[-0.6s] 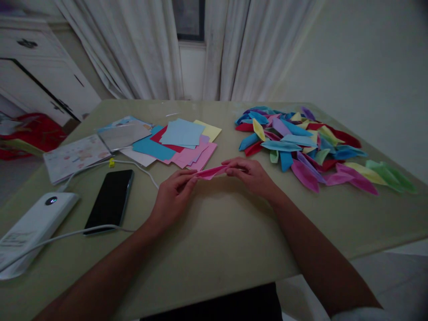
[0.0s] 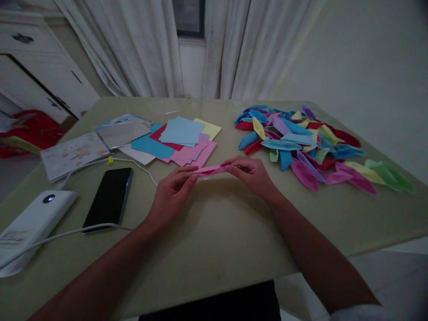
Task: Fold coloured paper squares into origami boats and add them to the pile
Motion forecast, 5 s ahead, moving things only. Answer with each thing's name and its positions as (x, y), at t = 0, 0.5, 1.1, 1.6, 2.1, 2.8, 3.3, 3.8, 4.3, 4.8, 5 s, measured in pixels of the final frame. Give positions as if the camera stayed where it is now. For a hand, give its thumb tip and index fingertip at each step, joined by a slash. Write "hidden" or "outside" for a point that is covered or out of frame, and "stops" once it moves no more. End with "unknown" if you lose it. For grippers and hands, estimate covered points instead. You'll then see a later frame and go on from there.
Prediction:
pink origami boat: (209, 170) (209, 168) (208, 177) (209, 179) (210, 179) (212, 175) (214, 177) (215, 177) stops
left hand: (198, 176)/(202, 176) (197, 177)/(200, 172) (198, 180)/(199, 177) (201, 187)/(204, 178) (197, 184)/(201, 181) (197, 180)/(196, 178) (197, 178)/(199, 176) (198, 177)/(196, 177) (200, 181)/(199, 179) (199, 182)/(201, 182) (202, 185)/(203, 182)
right hand: (224, 167)/(223, 171) (224, 169)/(222, 172) (218, 174)/(218, 176) (218, 174)/(217, 177) (220, 180)/(214, 179) (225, 171)/(225, 171) (228, 168)/(226, 172) (229, 168)/(229, 168) stops

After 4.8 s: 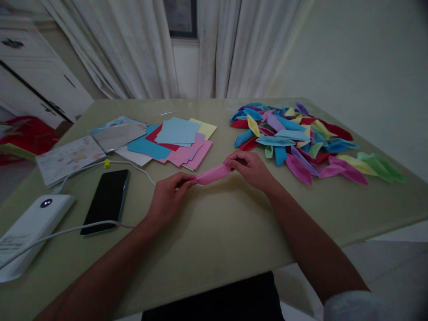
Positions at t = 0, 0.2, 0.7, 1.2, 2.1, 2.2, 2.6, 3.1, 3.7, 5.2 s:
pink origami boat: (213, 175) (213, 177) (211, 182) (205, 183) (215, 181) (217, 184) (236, 135) (255, 117) hidden hidden
left hand: (195, 180)/(197, 180) (199, 183)/(200, 180) (201, 186)/(204, 187) (202, 186)/(204, 188) (203, 183)/(202, 183) (204, 186)/(202, 187) (195, 174)/(193, 160) (202, 182)/(205, 170) (203, 185)/(208, 175) (197, 179)/(201, 172)
right hand: (225, 161)/(225, 166) (225, 163)/(224, 166) (212, 186)/(211, 185) (207, 187)/(206, 183) (227, 173)/(230, 177) (227, 174)/(230, 178) (247, 142)/(243, 142) (250, 115)/(250, 111) (197, 138)/(200, 135) (192, 136)/(196, 130)

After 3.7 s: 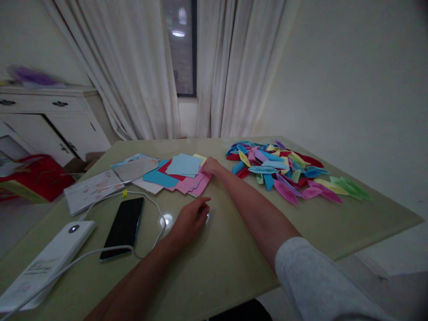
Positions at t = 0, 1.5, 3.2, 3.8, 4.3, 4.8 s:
red paper square: (171, 170) (171, 170) (171, 170) (171, 170) (167, 174) (162, 165)

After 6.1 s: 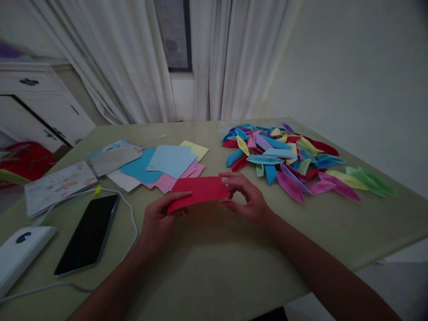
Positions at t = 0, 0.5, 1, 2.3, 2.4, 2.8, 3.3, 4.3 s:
red paper square: (199, 192) (203, 179) (204, 181) (203, 189) (203, 189) (203, 190) (208, 190) (202, 189)
left hand: (181, 208)/(190, 194) (187, 201)/(190, 206) (191, 203)/(191, 198) (186, 195)/(186, 205) (187, 195)/(187, 205) (187, 195)/(188, 203) (189, 203)/(191, 210) (185, 199)/(186, 206)
right hand: (222, 203)/(220, 185) (227, 194)/(227, 193) (225, 190)/(226, 187) (225, 186)/(232, 189) (225, 186)/(232, 189) (225, 186)/(232, 191) (221, 226)/(208, 193) (239, 183)/(228, 196)

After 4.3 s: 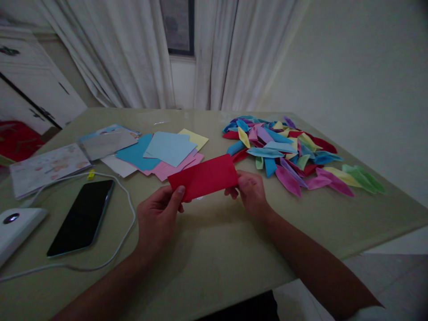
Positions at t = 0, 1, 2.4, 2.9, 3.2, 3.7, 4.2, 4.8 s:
red paper square: (203, 177) (193, 184) (207, 182) (208, 183) (208, 182) (208, 180) stops
left hand: (185, 187)/(185, 195) (192, 189)/(197, 187) (176, 190)/(187, 209) (180, 192)/(188, 212) (182, 191)/(189, 210) (184, 191)/(189, 210) (171, 185)/(169, 179) (185, 183)/(188, 181)
right hand: (242, 174)/(229, 186) (217, 184)/(219, 206) (232, 180)/(231, 203) (233, 182)/(233, 204) (233, 181)/(233, 201) (231, 180)/(233, 198) (232, 176)/(235, 195) (230, 181)/(234, 161)

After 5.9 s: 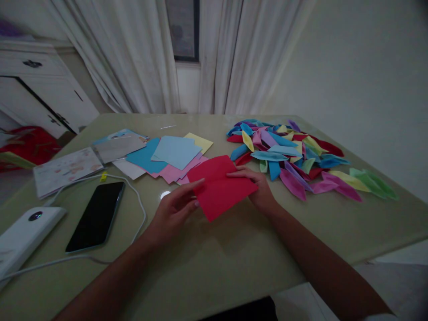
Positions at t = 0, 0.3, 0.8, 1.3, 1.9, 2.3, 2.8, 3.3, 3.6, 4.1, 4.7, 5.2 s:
red paper square: (219, 185) (221, 186) (216, 184) (214, 185) (215, 180) (209, 176) (208, 171) (210, 174) stops
left hand: (201, 201)/(204, 182) (202, 199)/(206, 182) (202, 202)/(206, 192) (203, 200)/(204, 186) (203, 199)/(206, 187) (200, 196)/(197, 180) (196, 189)/(193, 180) (200, 191)/(195, 184) (197, 188)/(194, 191) (198, 189)/(188, 176) (196, 189)/(184, 173) (199, 191)/(188, 178)
right hand: (232, 183)/(227, 176) (234, 182)/(226, 177) (228, 197)/(221, 190) (228, 203)/(221, 195) (228, 199)/(224, 192) (228, 192)/(224, 184) (232, 182)/(232, 184) (231, 181)/(234, 184) (230, 182)/(234, 183) (230, 182)/(240, 179) (231, 179)/(240, 173) (230, 179)/(240, 172)

